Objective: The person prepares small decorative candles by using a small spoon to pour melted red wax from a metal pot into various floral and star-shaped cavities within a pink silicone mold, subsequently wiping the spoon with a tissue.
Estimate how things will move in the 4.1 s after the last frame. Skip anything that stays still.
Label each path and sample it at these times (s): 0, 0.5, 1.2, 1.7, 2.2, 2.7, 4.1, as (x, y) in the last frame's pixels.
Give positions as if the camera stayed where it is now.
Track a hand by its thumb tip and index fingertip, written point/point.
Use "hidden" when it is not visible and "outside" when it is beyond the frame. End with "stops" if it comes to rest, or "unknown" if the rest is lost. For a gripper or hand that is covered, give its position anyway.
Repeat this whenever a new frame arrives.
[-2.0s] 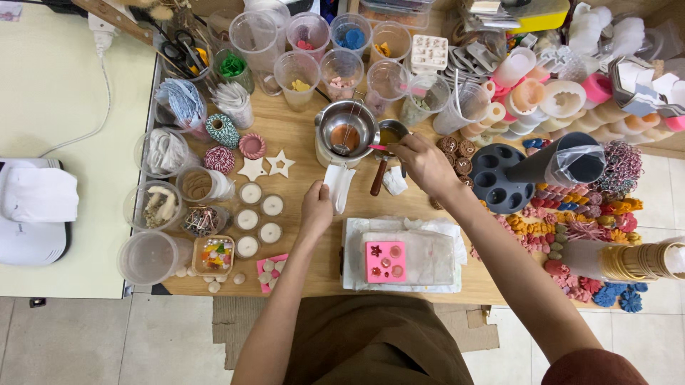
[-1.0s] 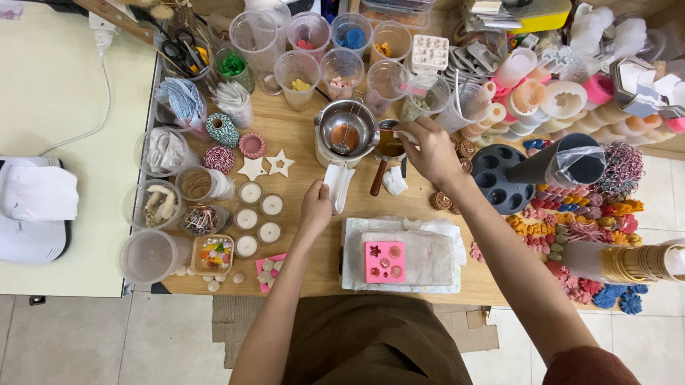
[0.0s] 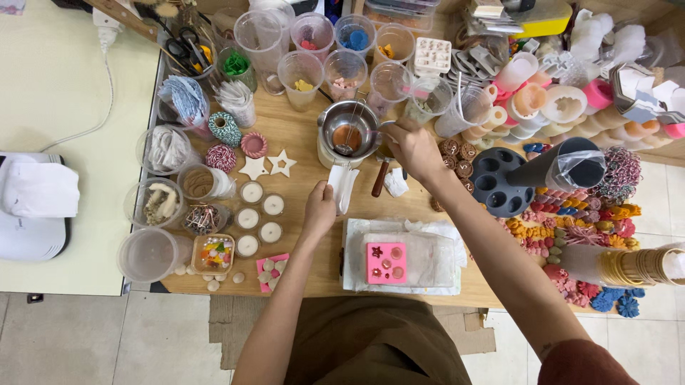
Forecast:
small pink spatula with white-wrapped handle: (385, 128) (376, 145) (386, 146) (389, 147) (394, 152) (385, 139) (400, 142)
right hand: (387, 142)/(384, 133) (388, 156)/(372, 143) (387, 147)/(389, 144) (388, 146)/(389, 143) (392, 152)/(390, 148) (386, 140)/(387, 134) (411, 145)/(401, 136)

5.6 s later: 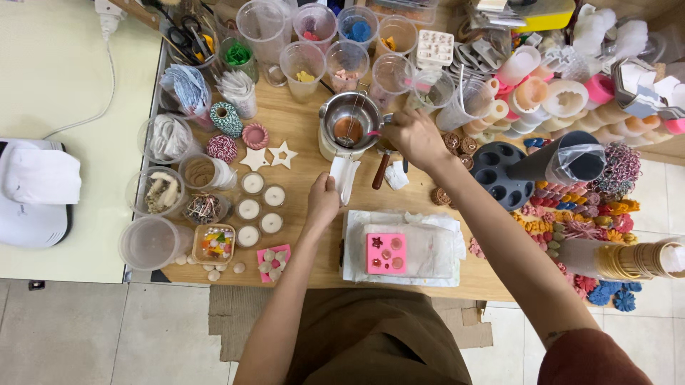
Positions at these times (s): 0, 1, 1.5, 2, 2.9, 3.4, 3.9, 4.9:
small pink spatula with white-wrapped handle: (379, 133) (415, 174) (367, 178) hidden hidden (387, 169) (387, 169) (367, 177)
folded white tissue: (344, 178) (315, 235) (327, 222) (332, 216) (329, 222) (330, 221) (328, 221) (324, 218)
small crumpled white tissue: (396, 175) (396, 175) hidden hidden hidden (385, 181) (386, 183) (371, 188)
left hand: (331, 176)/(339, 179) (305, 233)/(307, 235) (316, 220)/(315, 220) (322, 213)/(321, 215) (320, 218)/(319, 221) (320, 217)/(319, 221) (319, 217)/(319, 222) (314, 215)/(312, 216)
right hand: (393, 138)/(383, 131) (418, 172)/(420, 171) (372, 180)/(375, 179) (386, 175)/(386, 168) (385, 181)/(388, 177) (392, 180)/(396, 178) (393, 181)/(396, 178) (377, 184)/(380, 184)

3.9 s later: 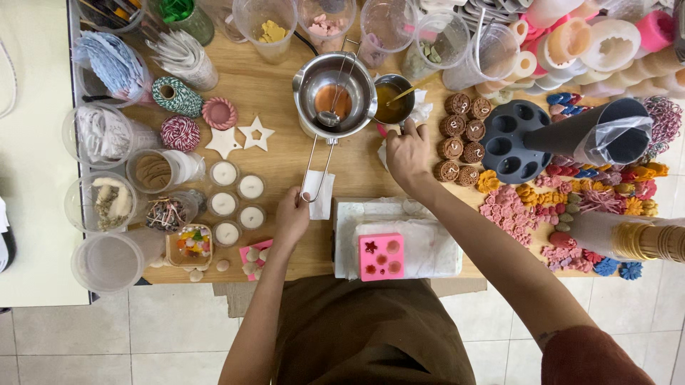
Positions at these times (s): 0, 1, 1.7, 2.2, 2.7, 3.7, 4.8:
small pink spatula with white-wrapped handle: (385, 132) (361, 142) (343, 156) (336, 155) (330, 157) (362, 163) (370, 103)
folded white tissue: (318, 195) (313, 192) (327, 161) (318, 176) (319, 180) (322, 189) (314, 201)
small crumpled white tissue: (383, 154) (365, 161) (349, 177) (343, 179) (339, 183) (342, 163) (342, 163)
left hand: (307, 192)/(307, 195) (300, 190)/(300, 190) (323, 163)/(314, 152) (312, 183)/(307, 166) (321, 184)/(324, 152) (312, 191)/(309, 164) (304, 207)/(304, 187)
right hand: (392, 147)/(395, 143) (373, 150)/(376, 150) (348, 157)/(355, 155) (341, 160)/(345, 158) (336, 162)/(341, 162) (368, 162)/(369, 160) (389, 117)/(374, 103)

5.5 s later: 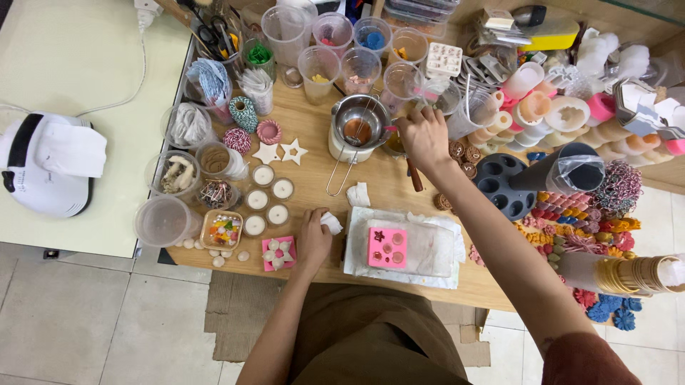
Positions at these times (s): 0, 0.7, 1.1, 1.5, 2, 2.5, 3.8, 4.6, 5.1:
small pink spatula with white-wrapped handle: (393, 127) (382, 134) (385, 133) (384, 129) (381, 137) (464, 142) (419, 185) (416, 182) (429, 192)
folded white tissue: (332, 222) (331, 218) (333, 217) (335, 217) (335, 219) (328, 219) (350, 181) (356, 179) (356, 179)
left hand: (322, 225)/(325, 210) (323, 222)/(322, 201) (324, 221)/(323, 200) (326, 222)/(325, 202) (326, 223)/(323, 206) (320, 220)/(312, 199) (342, 179)/(349, 171) (337, 199)/(334, 204) (340, 230)/(337, 231)
right hand: (404, 130)/(401, 127) (389, 126)/(393, 127) (391, 124)/(395, 126) (386, 126)/(389, 123) (395, 147)/(386, 139) (460, 144)/(460, 135) (421, 189)/(420, 184) (418, 192)/(420, 180) (441, 193)/(443, 175)

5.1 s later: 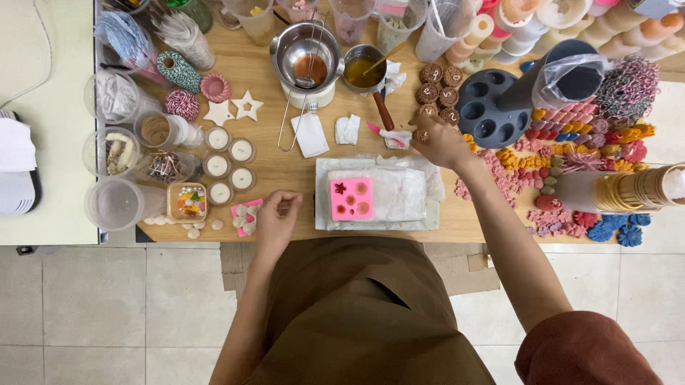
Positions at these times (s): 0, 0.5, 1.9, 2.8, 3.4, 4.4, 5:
left hand: (299, 197)/(298, 197) (314, 214)/(303, 202) (282, 250)/(259, 232) (271, 250)/(240, 226) (305, 239)/(280, 208) (292, 230)/(272, 206) (243, 254)/(212, 226)
right hand: (410, 142)/(411, 122) (450, 195)/(464, 165) (356, 232)/(346, 174) (358, 233)/(348, 184) (361, 239)/(353, 183) (382, 231)/(380, 177) (314, 231)/(293, 190)

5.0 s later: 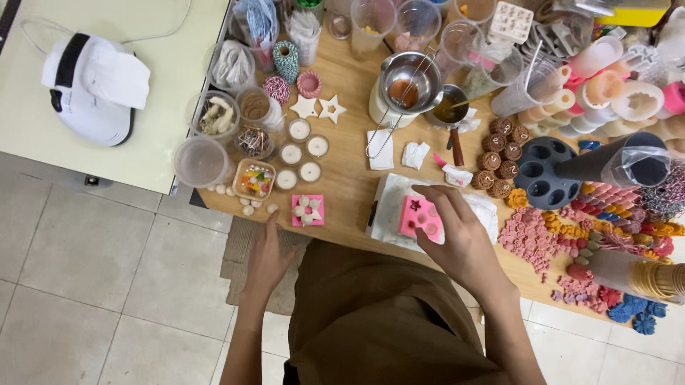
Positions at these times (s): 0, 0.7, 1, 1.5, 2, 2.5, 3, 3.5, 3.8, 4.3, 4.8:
pink four-cavity silicone mold: (307, 210) (302, 209) (302, 210) (306, 210) (321, 224) (473, 232) (490, 240) (483, 235) (493, 236) (487, 229) (487, 229)
cluster of small white wax shapes: (307, 211) (307, 211) (303, 210) (294, 218) (283, 224) (302, 214) (302, 214) (302, 214) (302, 214) (302, 214) hidden
left hand: (296, 245)/(275, 209) (305, 225)/(289, 207) (303, 227)/(287, 209) (293, 234)/(277, 216) (284, 241)/(266, 227) (300, 226)/(285, 211) (308, 238)/(289, 216) (315, 240)/(305, 223) (355, 218)/(349, 217) (373, 185)/(363, 178) (345, 183)/(351, 171)
right hand: (416, 234)/(416, 190) (315, 226)/(313, 188) (317, 228)/(312, 187) (315, 228)/(310, 183) (333, 240)/(332, 195) (466, 258)/(516, 215) (487, 262)/(517, 219) (477, 258)/(500, 210) (488, 257)/(511, 205) (526, 164)/(533, 142) (498, 135)/(502, 115)

